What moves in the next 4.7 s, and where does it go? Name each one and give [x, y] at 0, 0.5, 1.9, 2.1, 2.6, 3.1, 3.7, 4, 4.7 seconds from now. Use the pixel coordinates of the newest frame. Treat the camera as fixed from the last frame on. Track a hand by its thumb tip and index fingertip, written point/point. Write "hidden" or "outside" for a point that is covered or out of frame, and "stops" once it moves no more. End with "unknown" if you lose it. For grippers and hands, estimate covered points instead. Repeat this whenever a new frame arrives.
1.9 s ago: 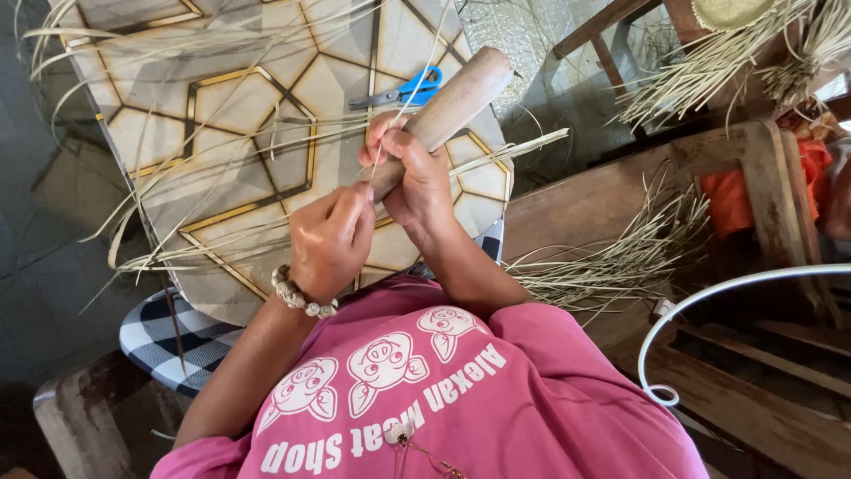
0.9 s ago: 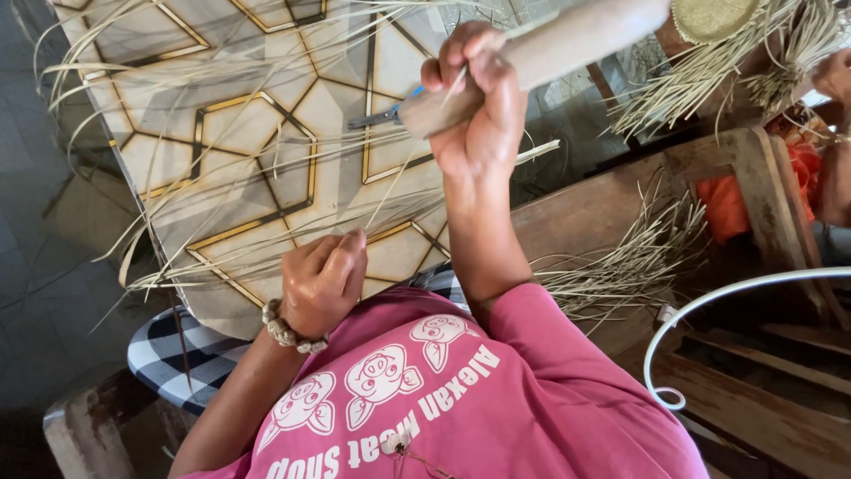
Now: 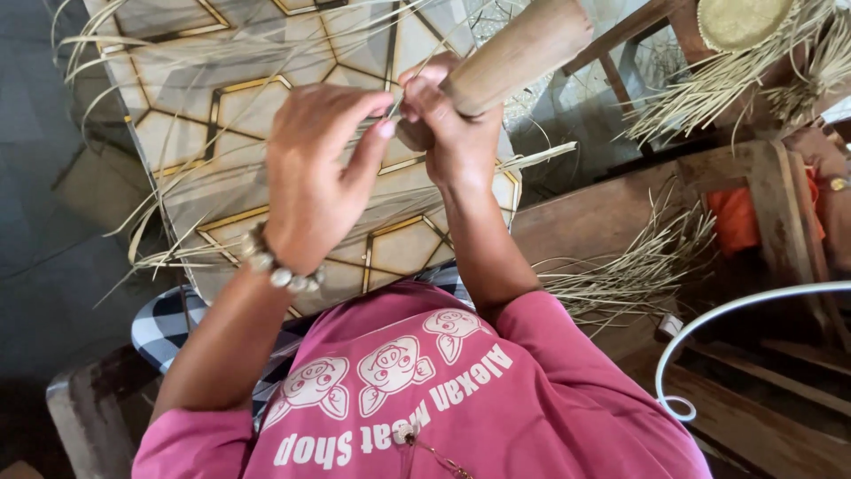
flat wooden scraper stick: [503, 69] [494, 75] [459, 116] [457, 131] [473, 124] [492, 155] [523, 127] [543, 107] [493, 109]
long pale straw strip: [399, 109] [398, 117] [395, 132] [398, 133] [407, 129] [439, 127] [423, 145] [425, 138] [401, 145]
left hand: [390, 117]/[390, 101] [380, 141]/[391, 133] [381, 162]/[390, 162] [381, 168]/[391, 160] [394, 161]/[399, 155] [389, 174]/[396, 170] [378, 187]/[385, 182] [369, 194]/[372, 187] [372, 187]/[373, 180]
right hand: [415, 84]/[412, 80] [407, 96]/[408, 95] [393, 138]/[398, 140] [395, 144]/[405, 141] [401, 138]/[399, 148] [415, 143]/[432, 145] [444, 122]/[463, 121] [471, 100]/[477, 107] [424, 117]/[438, 112]

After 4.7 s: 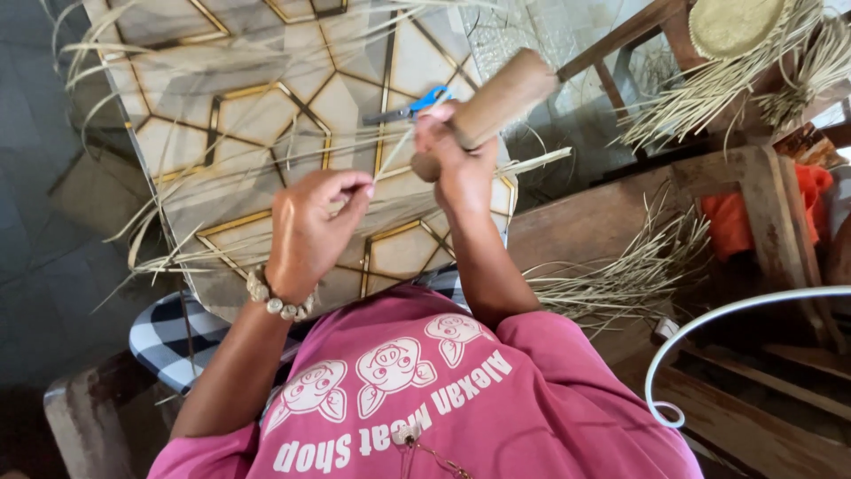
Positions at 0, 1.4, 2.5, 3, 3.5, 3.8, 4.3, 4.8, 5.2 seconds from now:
flat wooden scraper stick: [489, 110] [414, 168] [452, 18] outside [657, 72] [465, 154] [414, 183] [378, 237] [402, 280]
long pale straw strip: [399, 146] [376, 169] [358, 165] [325, 221] [141, 155] [318, 136] [360, 111] [322, 89] [312, 120]
left hand: [370, 187]/[371, 180] [368, 182]/[367, 186] [291, 260]/[291, 277] [174, 364]/[185, 351] [35, 311]/[13, 308] [293, 176]/[290, 169] [377, 174]/[369, 167] [352, 153]/[344, 145] [307, 88]/[293, 86]
right hand: [422, 118]/[435, 113] [379, 164]/[378, 170] [431, 36]/[427, 49] outside/[539, 11] [646, 63]/[611, 80] [420, 161]/[415, 142] [384, 193]/[386, 179] [382, 249]/[361, 211] [393, 287]/[383, 272]

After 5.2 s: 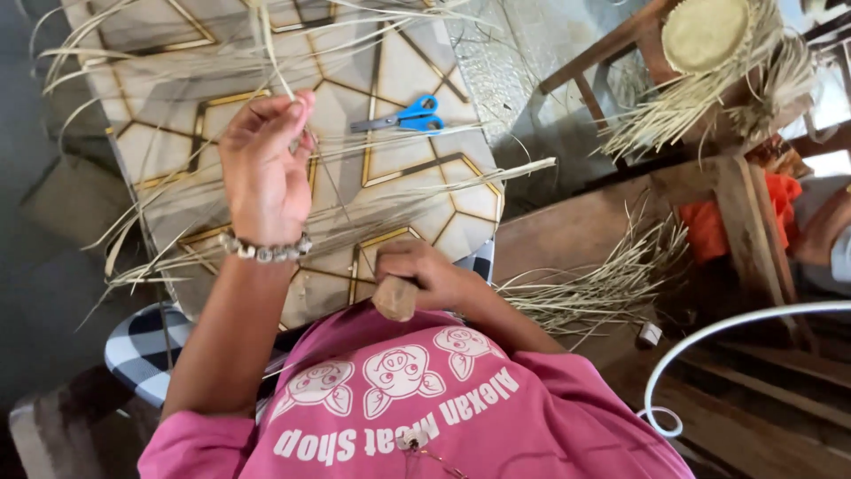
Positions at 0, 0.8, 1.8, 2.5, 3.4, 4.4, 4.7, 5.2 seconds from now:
flat wooden scraper stick: [396, 295] [431, 270] [419, 271] [457, 208] [473, 275] [450, 189] [456, 177] [574, 102]
long pale straw strip: [308, 140] [414, 157] [312, 175] [426, 263] [362, 200] [387, 186] [393, 200] [379, 162]
left hand: [303, 109]/[290, 107] [400, 198]/[393, 189] [191, 39]/[175, 61] [401, 208]/[414, 205] [255, 50]/[249, 54] [380, 196]/[372, 194] [375, 213]/[370, 221] [341, 203]/[323, 186]
right hand: [388, 303]/[377, 288] [396, 247]/[404, 244] [393, 264]/[403, 262] [402, 228]/[405, 232] [417, 291]/[418, 281] [409, 198]/[390, 175] [417, 174]/[414, 177] [549, 113]/[502, 99]

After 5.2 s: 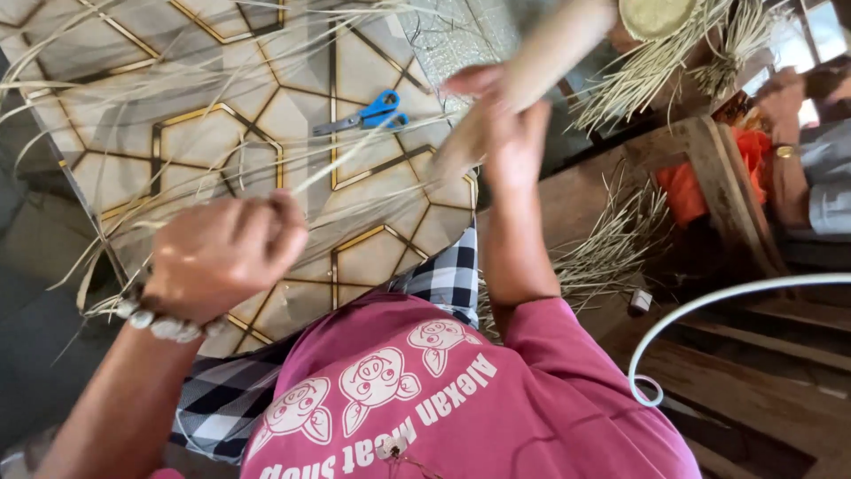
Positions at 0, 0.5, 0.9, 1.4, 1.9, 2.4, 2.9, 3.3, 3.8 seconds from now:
flat wooden scraper stick: [525, 77] [349, 93] [451, 64] [397, 49] [330, 198] [372, 88] [264, 199] [285, 96] [335, 32]
long pale straw strip: [339, 160] [333, 197] [314, 193] [297, 212] [275, 217] [297, 213] [269, 215] [296, 239] [273, 219]
left hand: [306, 205]/[284, 190] [313, 226]/[305, 239] [275, 241]/[260, 247] [231, 361]/[227, 302] [266, 210]/[262, 226] [239, 308]/[243, 298] [273, 224]/[278, 233] [289, 277]/[294, 286] [210, 348]/[224, 344]
right hand: [499, 90]/[456, 82] [330, 118]/[350, 56] [423, 85]/[395, 86] [384, 69]/[400, 106] [288, 205]/[271, 189] [354, 91]/[362, 112] [278, 209]/[283, 200] [293, 107]/[313, 131] [327, 35]/[347, 64]

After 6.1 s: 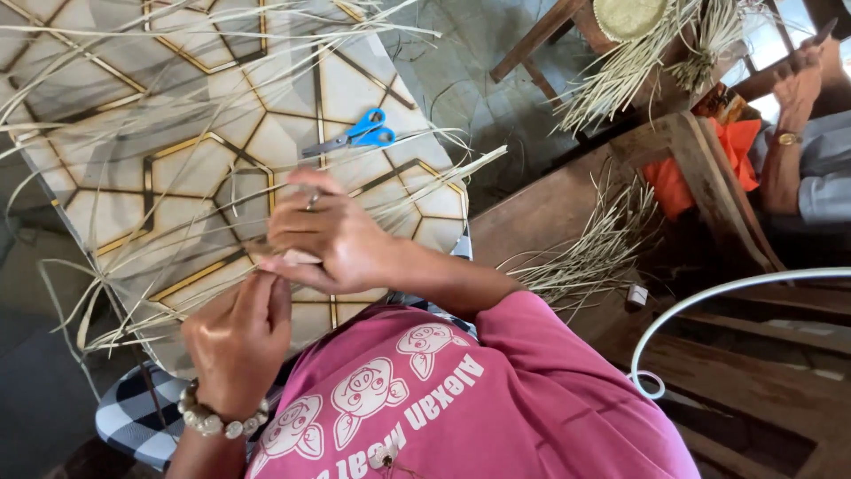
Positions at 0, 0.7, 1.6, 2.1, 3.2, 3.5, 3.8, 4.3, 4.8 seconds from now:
flat wooden scraper stick: [282, 254] [311, 169] [392, 42] [361, 288] [447, 239] [553, 79] [326, 280] [508, 38] [230, 223]
long pale straw strip: [259, 269] [247, 199] [282, 218] [144, 301] [317, 262] [230, 294] [261, 268] outside [42, 328]
left hand: [287, 277]/[277, 268] [220, 243]/[219, 223] [231, 328]/[249, 324] [286, 277]/[294, 285] [290, 301]/[315, 317] [201, 339]/[215, 330] [249, 300]/[252, 292] outside [188, 244]/[187, 248]
right hand: [268, 264]/[274, 256] [286, 169]/[277, 144] [385, 34]/[384, 44] [303, 283]/[288, 243] [424, 145]/[415, 162] [520, 55]/[520, 55] [300, 251]/[273, 251] [492, 53]/[500, 30] [231, 242]/[214, 236]

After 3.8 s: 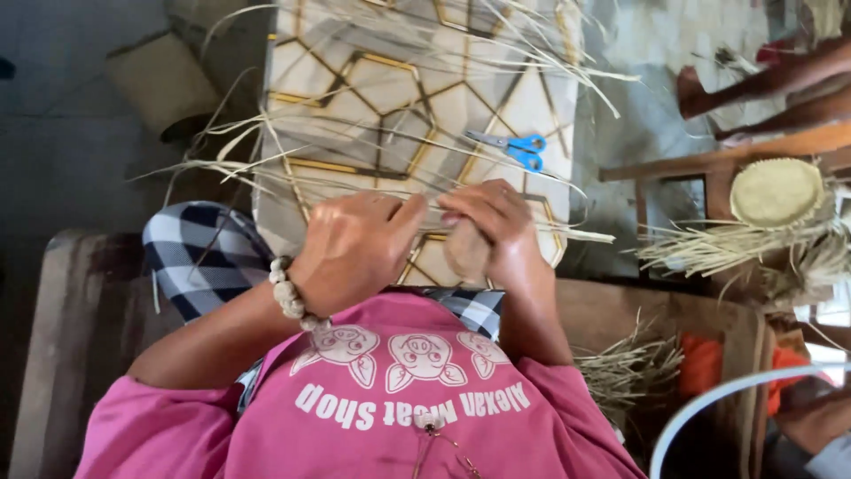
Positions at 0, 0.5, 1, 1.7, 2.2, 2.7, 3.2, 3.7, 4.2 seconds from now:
flat wooden scraper stick: [467, 247] [710, 159] [442, 154] [516, 113] [437, 166] [549, 131] [425, 269] [516, 299] [521, 324]
long pale straw strip: [428, 204] [197, 71] [284, 137] [402, 120] [275, 158] [322, 62] [366, 123] [349, 119] [348, 145]
left hand: [405, 222]/[409, 217] [140, 82]/[151, 92] [414, 149]/[407, 152] [287, 126]/[306, 129] [416, 162]/[405, 171] [134, 64]/[204, 36] outside outside outside
right hand: [462, 211]/[444, 197] [686, 162]/[709, 150] [432, 169]/[424, 155] [540, 142]/[546, 116] [453, 178]/[437, 142] [535, 134]/[535, 122] [455, 272]/[430, 254] [491, 304]/[484, 301] [504, 333]/[496, 329]

